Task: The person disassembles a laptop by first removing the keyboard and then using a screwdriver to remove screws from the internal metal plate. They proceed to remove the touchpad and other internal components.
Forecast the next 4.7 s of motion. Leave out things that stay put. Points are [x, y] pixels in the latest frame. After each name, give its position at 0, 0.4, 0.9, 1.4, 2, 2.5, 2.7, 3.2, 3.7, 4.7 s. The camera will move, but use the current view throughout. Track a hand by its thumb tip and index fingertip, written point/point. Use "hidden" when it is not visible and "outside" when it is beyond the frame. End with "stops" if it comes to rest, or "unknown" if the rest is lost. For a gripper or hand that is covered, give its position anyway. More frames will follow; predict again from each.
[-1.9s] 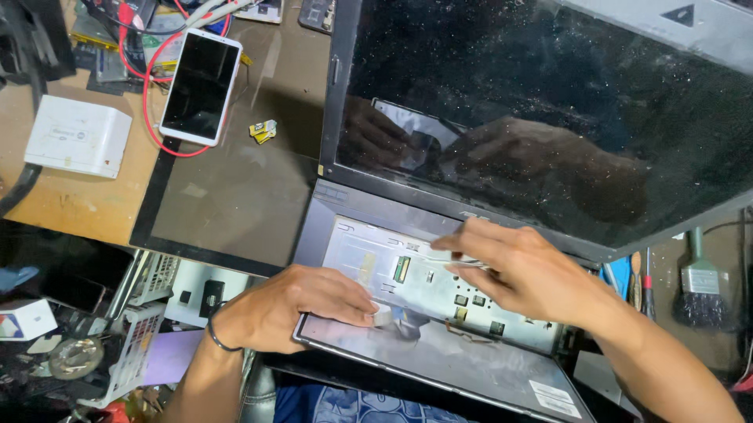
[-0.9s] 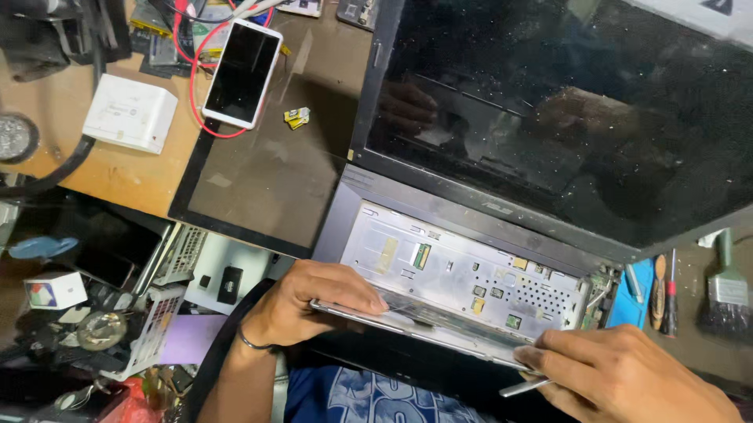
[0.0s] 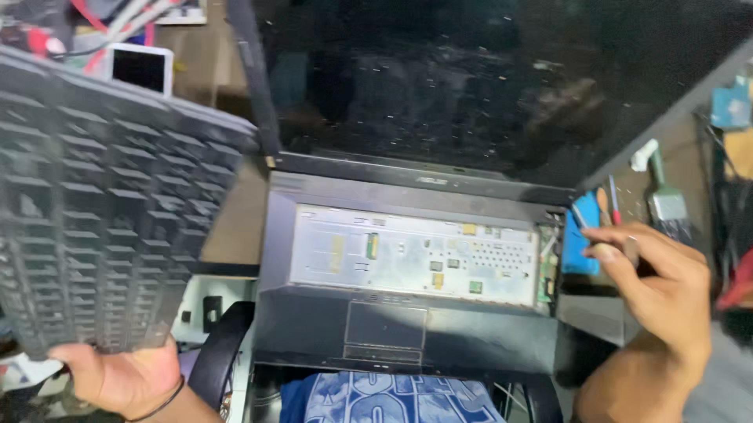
black laptop keyboard with silver back: [106, 206] [41, 193] [185, 158] [210, 163] [228, 167] [227, 155] [229, 156] [233, 168] stops
metal tweezers: [629, 250] [650, 257] [635, 251] [624, 252] [621, 242] [614, 246] [612, 245] [611, 249] [614, 254] [457, 322]
small yellow and white SIM cards: [197, 122] [197, 122] [197, 122] [197, 122] [197, 122] [197, 122] [197, 122] [197, 122] [189, 102] [442, 309]
left hand: [53, 352]/[54, 281] [36, 346]/[46, 308] [146, 269]/[160, 305] [175, 257]/[177, 253] [200, 268]/[200, 260] [204, 260]/[219, 227] [253, 268]/[220, 227] [188, 201]/[186, 182] [189, 123]/[190, 102] [426, 348]/[430, 324]
right hand: [604, 250]/[614, 279] [616, 258]/[608, 249] [608, 259]/[597, 249] [595, 259]/[586, 249] [598, 254]/[589, 241] [591, 258]/[583, 248] [588, 257]/[582, 247] [592, 262]/[583, 263] [595, 267]/[587, 255] [442, 325]/[446, 303]

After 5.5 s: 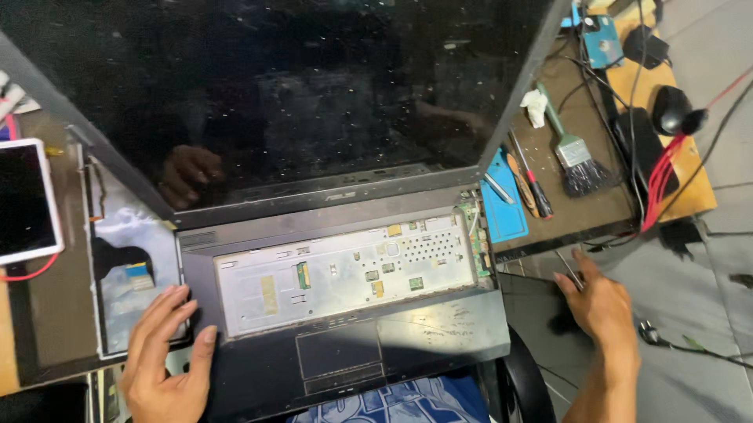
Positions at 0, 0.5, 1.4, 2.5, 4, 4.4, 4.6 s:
open ASUS laptop: [335, 174] [339, 168] [340, 165] [339, 159] stops
red and black screwdriver: [532, 179] [532, 179] [532, 179] [532, 179] [555, 190] [675, 180] [734, 212]
metal tweezers: [569, 270] hidden hidden [572, 211] hidden [556, 179] [556, 179]
left hand: [209, 330]/[197, 311] [214, 360]/[225, 339] [206, 356]/[195, 342] [207, 351]/[194, 328] [196, 332]/[186, 320] [190, 325]/[180, 311] [193, 318]/[187, 307]
right hand: [560, 286]/[570, 272] [511, 323]/[504, 300] [498, 304]/[506, 265] [572, 233]/[581, 218] [564, 217]/[570, 192] [726, 206]/[719, 207] outside

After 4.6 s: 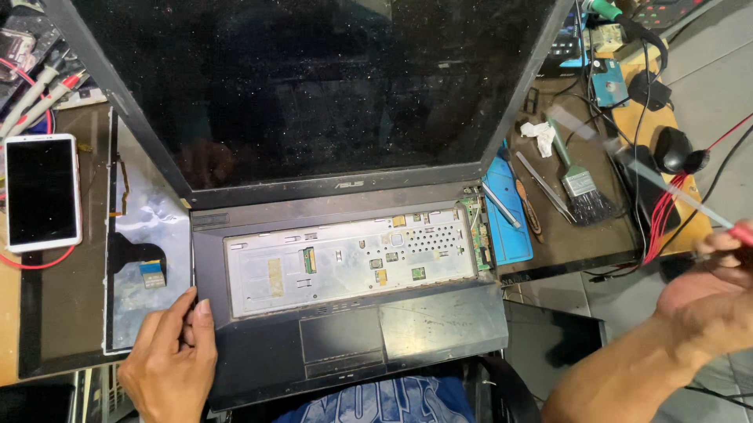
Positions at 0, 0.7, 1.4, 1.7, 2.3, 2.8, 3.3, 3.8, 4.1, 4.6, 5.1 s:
red and black screwdriver: [712, 217] [607, 230] [584, 231] [560, 200] [594, 177] [620, 161] [615, 163] [617, 164] [628, 173] [615, 188] [663, 195]
left hand: [198, 308]/[193, 297] [233, 295]/[230, 285] [306, 275]/[310, 263] [443, 234]/[459, 208] [524, 209]/[518, 204] [525, 204]/[539, 193] [519, 202]/[527, 198] [533, 211]/[521, 197] [530, 208]/[528, 201] [457, 231]/[460, 201] [449, 233]/[447, 226]
right hand: outside/[740, 241] [652, 218]/[686, 232] [601, 228]/[611, 220] [545, 195]/[624, 195] [562, 195]/[566, 123] [592, 175]/[606, 116] [582, 172]/[613, 127] [568, 165]/[627, 122] [573, 164]/[620, 108] [623, 165]/[665, 145] [717, 163]/outside

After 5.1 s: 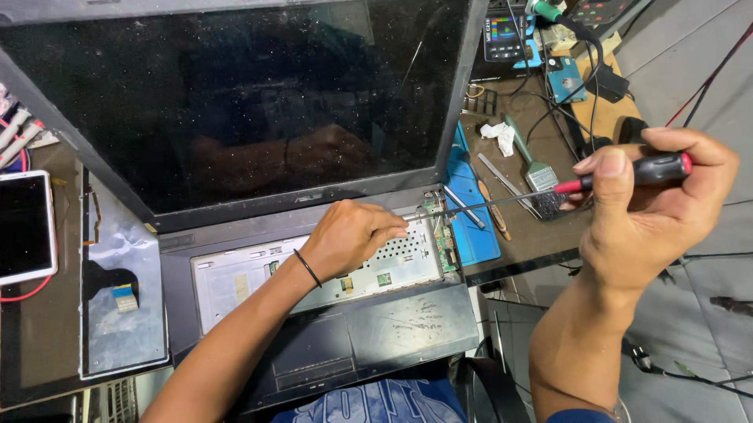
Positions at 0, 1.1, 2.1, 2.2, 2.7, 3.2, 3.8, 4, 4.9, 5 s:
red and black screwdriver: [568, 188] [456, 193] [433, 198] [428, 209] [448, 204] [448, 202] [434, 206] [428, 201] [456, 205] [465, 207]
left hand: [406, 239]/[407, 231] [407, 223]/[419, 218] [413, 225]/[420, 219] [416, 227]/[414, 222] [389, 285]/[397, 283] unknown
right hand: [617, 154]/[654, 152] [452, 173]/[477, 163] [430, 223]/[415, 173] [414, 227]/[413, 161] [452, 216]/[464, 178] [452, 202]/[471, 178] [444, 208]/[433, 187] [453, 223]/[435, 196] [477, 186]/[479, 176] [489, 183]/[497, 174]

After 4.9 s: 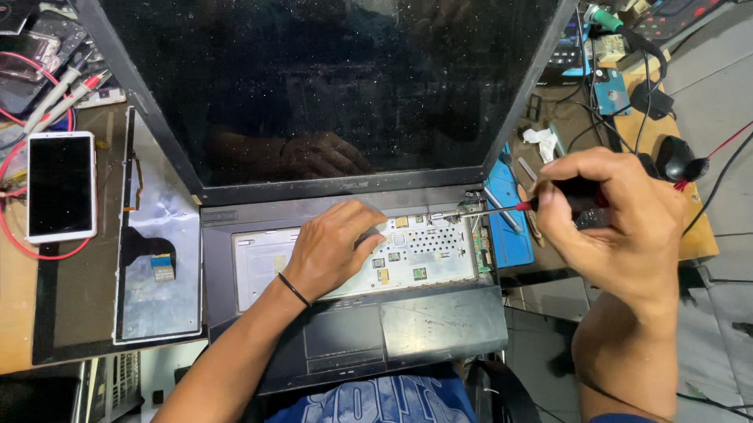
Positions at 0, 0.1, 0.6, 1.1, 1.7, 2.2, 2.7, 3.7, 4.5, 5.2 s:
red and black screwdriver: [526, 206] [535, 209] [543, 216] [535, 215] [505, 217] [484, 209] [490, 223] [417, 247] [403, 245] [388, 244]
left hand: [382, 244]/[381, 229] [384, 245]/[383, 231] [394, 254]/[392, 251] [390, 243]/[394, 237] [382, 232]/[394, 215] [364, 235]/[366, 222] [352, 235]/[363, 222] [388, 257]/[399, 248] [382, 260]/[393, 251] [386, 251]/[391, 247]
right hand: [550, 188]/[558, 178] [564, 187]/[575, 179] [593, 183]/[616, 183] [589, 179]/[609, 182] [545, 186]/[558, 189] [520, 178]/[522, 177] [531, 191]/[537, 191] [414, 244]/[404, 227] [456, 265]/[446, 281] [404, 274]/[380, 230]

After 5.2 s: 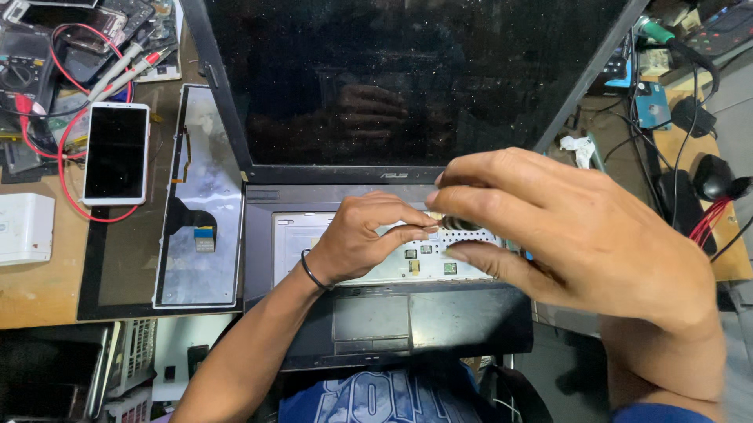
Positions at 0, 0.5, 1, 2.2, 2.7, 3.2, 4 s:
red and black screwdriver: [453, 223] [452, 210] [455, 214] [521, 213] [518, 215] [547, 231] [529, 280]
left hand: [429, 239]/[435, 235] [428, 235]/[435, 230] [432, 250]/[422, 216] [396, 249]/[395, 245] [431, 246]/[443, 237] [404, 225]/[418, 216] [392, 220]/[399, 216]
right hand: [466, 253]/[445, 209] [447, 230]/[456, 159] [421, 228]/[434, 210] [491, 227]/[504, 202] [485, 231]/[503, 213] [519, 238]/[541, 232] [499, 288]/[516, 280]

